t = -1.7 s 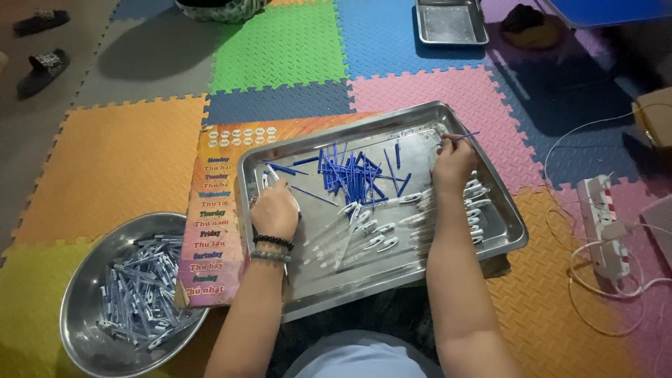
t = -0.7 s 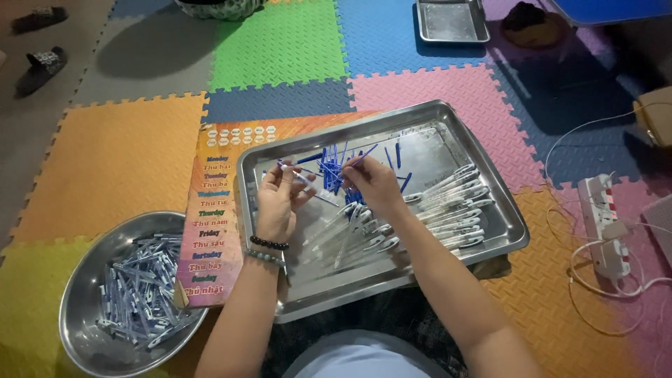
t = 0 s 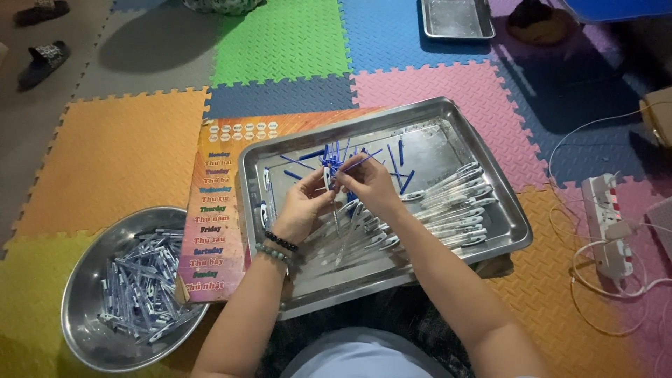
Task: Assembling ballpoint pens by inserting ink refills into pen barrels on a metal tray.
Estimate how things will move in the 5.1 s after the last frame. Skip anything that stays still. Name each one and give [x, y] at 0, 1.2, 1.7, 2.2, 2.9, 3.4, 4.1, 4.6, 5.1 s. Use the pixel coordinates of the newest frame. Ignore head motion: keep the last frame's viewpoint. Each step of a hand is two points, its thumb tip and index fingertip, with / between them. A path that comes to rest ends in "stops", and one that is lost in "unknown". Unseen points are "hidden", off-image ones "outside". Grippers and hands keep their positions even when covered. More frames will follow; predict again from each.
thin blue ink refill: [362, 161] [353, 173] [368, 156] [360, 162] [359, 166] [358, 169] [356, 173] [380, 160] [347, 204]
clear pen barrel with white clip: [332, 195] [332, 196] [334, 199] [346, 205] [346, 205] [326, 205] [325, 205] [329, 208] [329, 197]
left hand: [337, 197]/[328, 166] [338, 195]/[326, 165] [339, 197]/[329, 169] [350, 211]/[349, 183] [347, 211]/[344, 181] [334, 193]/[335, 188] [335, 193]/[338, 180] [336, 195]/[340, 180] [323, 184]/[327, 188]
right hand: [338, 175]/[342, 170] [335, 188]/[337, 182] [358, 185]/[362, 155] [350, 167]/[353, 177] [359, 161]/[360, 161] [344, 182]/[339, 186] [365, 159]/[359, 164] [398, 145]/[389, 153] [345, 176]/[343, 185]

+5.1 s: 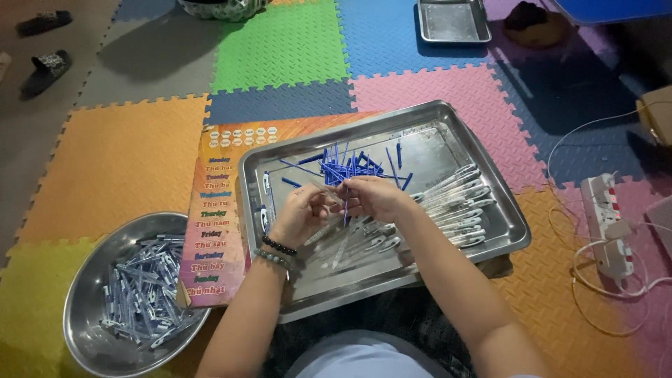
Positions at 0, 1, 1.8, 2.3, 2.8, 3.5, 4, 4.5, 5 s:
thin blue ink refill: [346, 206] [438, 150] [429, 146] [394, 146] [365, 159] [363, 171] [361, 175] [375, 164] [383, 162]
clear pen barrel with white clip: [329, 200] [339, 220] hidden hidden hidden hidden hidden hidden hidden
clear pen with white clip and blue core: [269, 192] [269, 192] [270, 184] [293, 178] [329, 187] [332, 192] [333, 192] [335, 196] [340, 206]
left hand: [323, 186]/[326, 190] [347, 222]/[343, 204] [278, 196]/[264, 193] [300, 180]/[295, 168] [332, 189]/[333, 170] [334, 192]/[333, 168] [334, 192]/[332, 168] [335, 194]/[338, 170] [339, 202]/[345, 182]
right hand: [344, 178]/[343, 187] [448, 132]/[443, 126] [455, 125]/[436, 131] [378, 153]/[380, 149] [340, 180]/[345, 172] [336, 186]/[341, 180] [337, 189]/[340, 182] [352, 167]/[349, 163] [351, 165]/[349, 171]

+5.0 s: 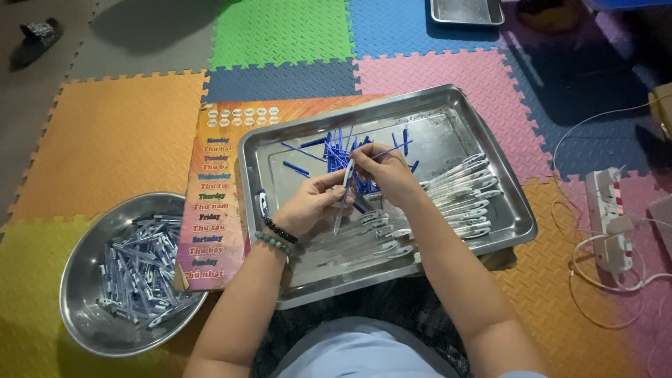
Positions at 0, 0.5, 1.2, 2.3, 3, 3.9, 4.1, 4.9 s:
thin blue ink refill: [388, 151] [392, 148] [395, 149] [379, 160] [375, 164] [378, 159] [378, 158] [367, 143]
clear pen with white clip and blue core: [343, 195] [343, 195] [341, 198] [331, 181] [321, 165] [297, 162] [295, 158] [320, 169]
left hand: [341, 191]/[349, 170] [343, 190]/[353, 169] [341, 192]/[349, 171] [330, 175]/[338, 172] [306, 158]/[325, 164] [307, 164]/[310, 164] [300, 161]/[306, 159] [317, 163]/[328, 160]
right hand: [355, 153]/[353, 159] [358, 153]/[354, 157] [358, 154]/[355, 157] [352, 156]/[342, 174] [344, 172]/[342, 179] [353, 162]/[350, 166] [350, 173]/[354, 157] [361, 146]/[348, 141]

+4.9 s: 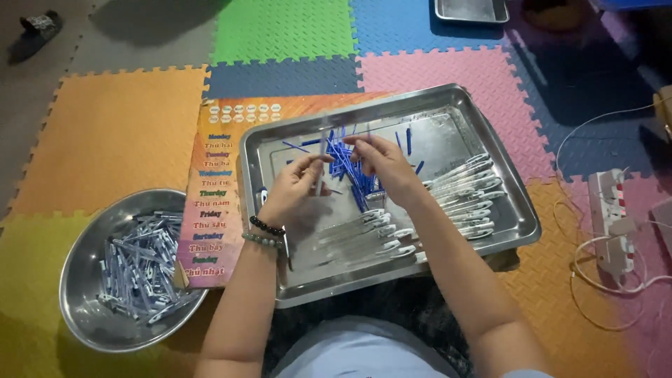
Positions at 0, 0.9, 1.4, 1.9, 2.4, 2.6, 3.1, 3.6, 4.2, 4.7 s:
thin blue ink refill: [369, 142] [396, 148] [381, 145] [385, 142] [322, 135] [294, 132] [287, 152] [301, 146] [348, 137] [356, 138]
clear pen with white clip and blue core: [321, 168] [292, 160] [351, 174] [350, 165] [265, 187] [225, 159] [258, 185] [276, 179] [293, 175] [302, 176]
left hand: [318, 162]/[329, 159] [276, 144]/[291, 146] [319, 165]/[331, 174] [319, 176]/[322, 169] [167, 179]/[188, 163] [168, 189]/[196, 174] [186, 192]/[209, 182] [248, 194]/[245, 185] [275, 196]/[266, 180] [283, 199]/[273, 182]
right hand: [362, 145]/[349, 140] [347, 183]/[356, 175] [362, 170]/[367, 162] [360, 163]/[362, 154] [283, 186]/[286, 175] [263, 160]/[267, 154] [286, 180]/[286, 174] [294, 176]/[294, 165] [323, 168]/[325, 154] [329, 169]/[329, 155]

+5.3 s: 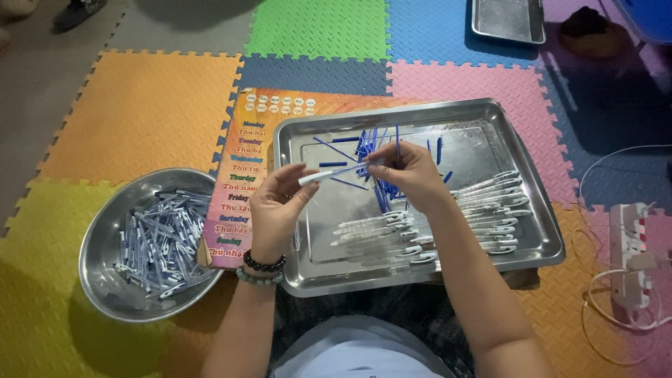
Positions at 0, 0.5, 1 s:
thin blue ink refill: [398, 146] [396, 166] [430, 143]
clear pen with white clip and blue core: [333, 172] [347, 165] [363, 169]
left hand: [317, 185]/[304, 164] [347, 166]/[337, 149] [363, 168]/[356, 151]
right hand: [368, 172]/[371, 159] [366, 194]/[370, 180] [438, 132]/[407, 138]

